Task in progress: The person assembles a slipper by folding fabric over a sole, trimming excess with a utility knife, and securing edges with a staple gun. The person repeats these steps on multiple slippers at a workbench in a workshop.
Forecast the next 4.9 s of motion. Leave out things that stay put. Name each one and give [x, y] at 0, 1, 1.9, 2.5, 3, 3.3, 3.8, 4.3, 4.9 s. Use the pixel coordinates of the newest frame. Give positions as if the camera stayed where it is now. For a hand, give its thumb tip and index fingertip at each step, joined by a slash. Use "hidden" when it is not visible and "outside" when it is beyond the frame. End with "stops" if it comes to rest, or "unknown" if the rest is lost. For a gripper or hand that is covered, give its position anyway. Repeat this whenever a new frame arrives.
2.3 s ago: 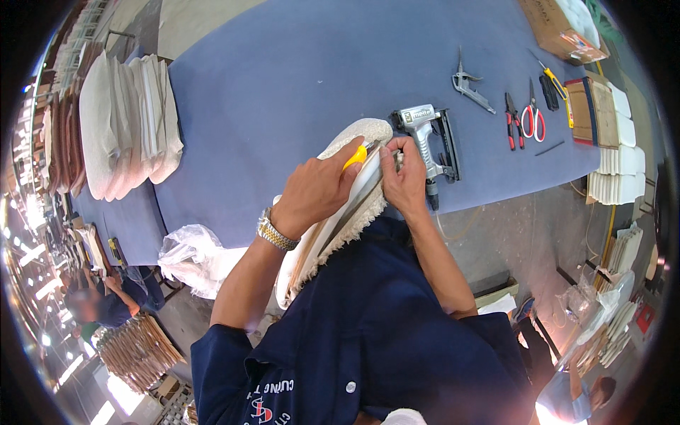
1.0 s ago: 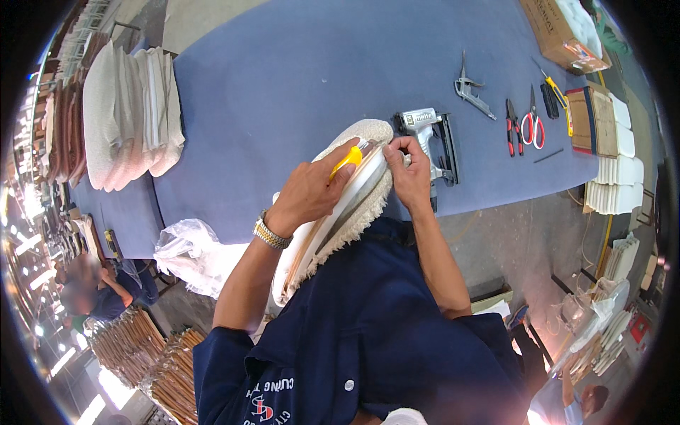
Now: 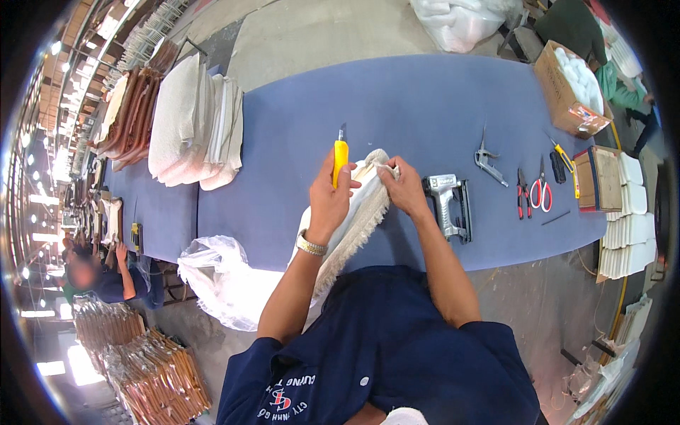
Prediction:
beige fabric-covered padded panel: [345, 221] [361, 233] [369, 248] [350, 243] [311, 222] [318, 218] [326, 199] [324, 206] [313, 212]
wide yellow utility knife: [341, 155] [411, 218] [496, 194] stops
left hand: [348, 166]/[341, 148] [405, 223]/[409, 203] [363, 273]/[370, 261] [291, 283]/[300, 279] [287, 240]/[288, 240] [281, 233]/[283, 229] [304, 255]/[314, 245] [305, 254]/[315, 242] [303, 271]/[292, 264]
right hand: [380, 169]/[386, 169] [419, 216]/[423, 210] [454, 171]/[451, 164] [404, 175]/[407, 160] [338, 241]/[333, 232] [354, 254]/[354, 268] [317, 252]/[314, 248] [316, 262]/[315, 257] [302, 258]/[305, 253]

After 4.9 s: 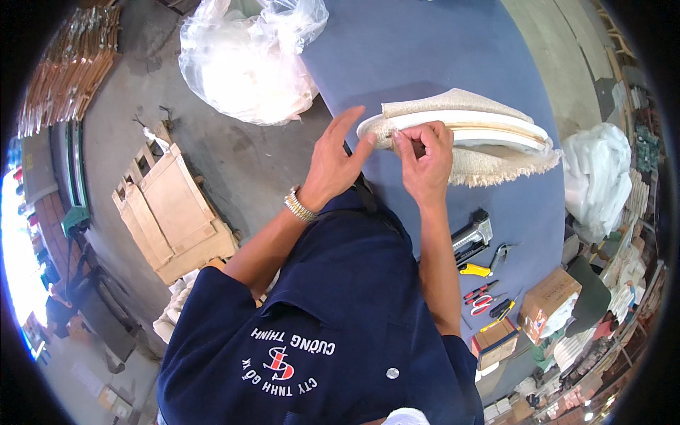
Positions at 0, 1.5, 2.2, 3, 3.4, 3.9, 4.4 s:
beige fabric-covered padded panel: [462, 135] [452, 134] [461, 132] [467, 134] [468, 123] [457, 126] [453, 124]
silver pneumatic staple gun: [472, 236] [472, 236] [472, 236] [472, 236] [468, 232] [457, 207] [376, 110]
left hand: [370, 137]/[363, 114] [391, 160]/[382, 131] [397, 160]/[400, 136] [392, 151]/[400, 124] [381, 144]/[388, 118] [384, 147]/[391, 119] [379, 151]/[391, 120]
right hand: [394, 134]/[402, 136] [400, 147]/[407, 147] [412, 145]/[419, 149] [474, 221]/[485, 223] [464, 231]/[485, 234] [453, 229]/[470, 214] [399, 188]/[417, 146]

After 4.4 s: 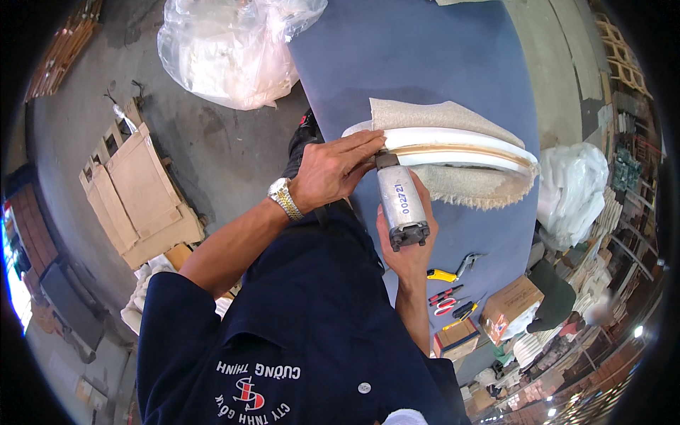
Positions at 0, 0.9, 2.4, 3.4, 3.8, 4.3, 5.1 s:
beige fabric-covered padded panel: [446, 151] [445, 155] [454, 150] [448, 156] [455, 153] [459, 142] [394, 180]
wide yellow utility knife: [443, 275] [443, 275] [443, 275] [443, 275] [443, 275] [443, 275] [492, 276]
silver pneumatic staple gun: [402, 204] [403, 194] [402, 201] [399, 214] [407, 217] [419, 247] [415, 259]
left hand: [363, 166]/[382, 137] [353, 170]/[373, 142] [350, 166]/[371, 139] [349, 174]/[368, 138] [358, 169]/[374, 133] [375, 149]/[378, 114] [304, 159]/[308, 118]
right hand: [382, 212]/[407, 171] [372, 208]/[397, 172] [363, 216]/[395, 168] [366, 216]/[388, 178] [378, 214]/[398, 178] [424, 250]/[435, 245] [490, 273]/[490, 265]

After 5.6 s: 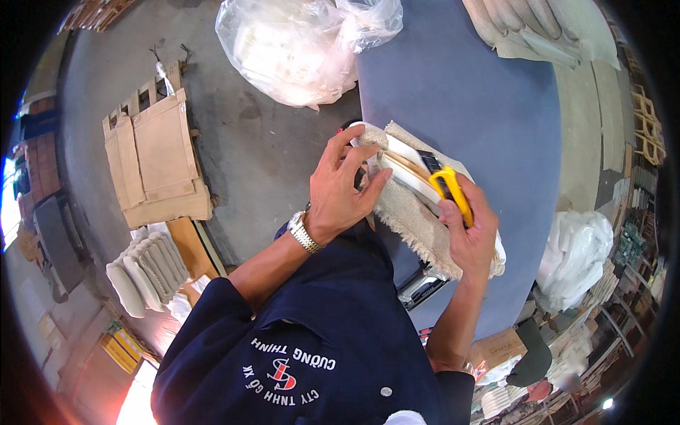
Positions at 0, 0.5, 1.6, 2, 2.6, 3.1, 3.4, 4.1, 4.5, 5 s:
beige fabric-covered padded panel: [425, 200] [420, 193] [430, 190] [430, 188] [434, 195] [437, 204] [432, 224] [417, 233] [375, 190] [446, 220]
wide yellow utility knife: [448, 189] [420, 159] [424, 148] [432, 155] [456, 168] [462, 181] [518, 211] [437, 315] stops
silver pneumatic staple gun: [422, 287] [422, 287] [422, 287] [422, 287] [422, 287] [422, 287] [422, 287] [428, 289] [450, 292] [450, 292]
left hand: [380, 172]/[373, 144] [369, 163]/[367, 160] [371, 155]/[367, 152] [377, 166]/[374, 162] [348, 138]/[342, 140] [386, 84]/[369, 56] [399, 195]/[434, 166] [396, 228]/[428, 211] [346, 114]/[333, 117] [368, 170]/[401, 144]
right hand: [444, 204]/[452, 177] [436, 187]/[426, 152] [440, 174]/[420, 144] [445, 185]/[433, 150] [451, 182]/[463, 155] [448, 190]/[464, 168] [491, 212]/[509, 199] [397, 272]/[405, 268] [433, 261]/[431, 255] [512, 261]/[505, 246]

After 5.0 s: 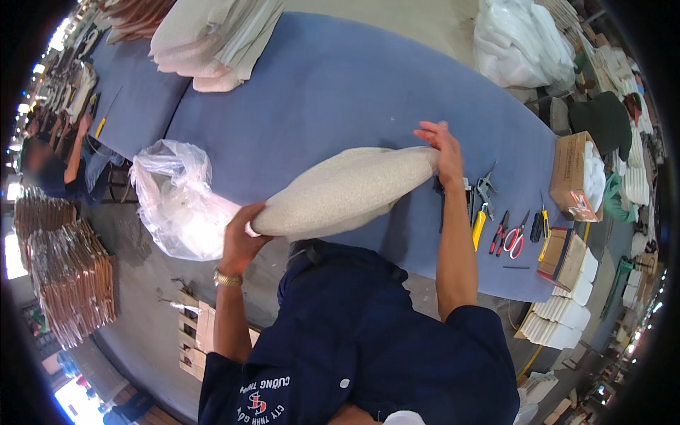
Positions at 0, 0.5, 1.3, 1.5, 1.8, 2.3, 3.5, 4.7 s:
beige fabric-covered padded panel: [345, 191] [338, 181] [339, 171] [336, 152] [334, 142] [329, 153] [319, 154] [285, 141]
left hand: [273, 235]/[263, 203] [357, 193]/[337, 167] [277, 199]/[269, 167] [269, 175]/[269, 162] [270, 156]/[284, 159] [277, 165]/[290, 169] [285, 163]/[298, 174] [256, 179]/[257, 153]
right hand: [438, 127]/[423, 129] [427, 112]/[410, 124] [417, 132]/[417, 125] [372, 169]/[387, 166] [328, 192]/[337, 192] [319, 198]/[324, 206] [310, 190]/[307, 205] [270, 149]/[270, 165]

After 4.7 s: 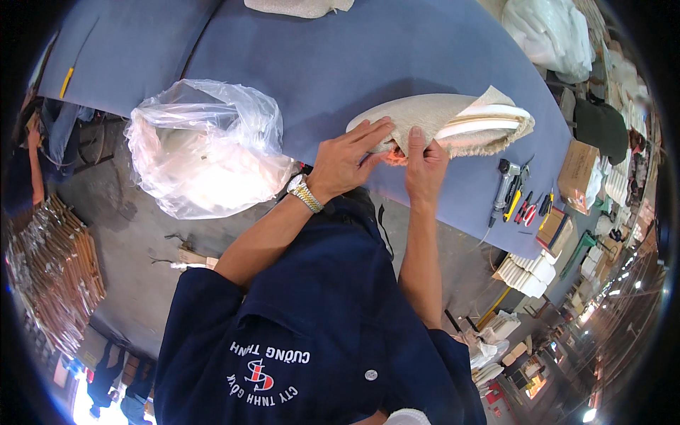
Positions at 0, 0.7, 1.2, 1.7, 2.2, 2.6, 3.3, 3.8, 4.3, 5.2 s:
beige fabric-covered padded panel: [438, 125] [446, 129] [444, 125] [443, 126] [443, 130] [442, 133] [442, 124] [441, 125] [443, 119] [450, 106]
left hand: [386, 157]/[391, 125] [384, 159]/[383, 131] [383, 162]/[381, 133] [384, 163]/[382, 134] [383, 165]/[393, 135] [386, 164]/[397, 136] [382, 160]/[380, 123] [385, 159]/[381, 122] [381, 153]/[385, 121] [385, 122]/[366, 106]
right hand: [416, 128]/[402, 141] [420, 125]/[405, 149] [422, 116]/[411, 148] [425, 116]/[412, 146] [412, 128]/[409, 160] [412, 136]/[411, 167] [408, 125]/[401, 155] [410, 131]/[408, 156] [406, 132]/[396, 138] [389, 125]/[381, 126]

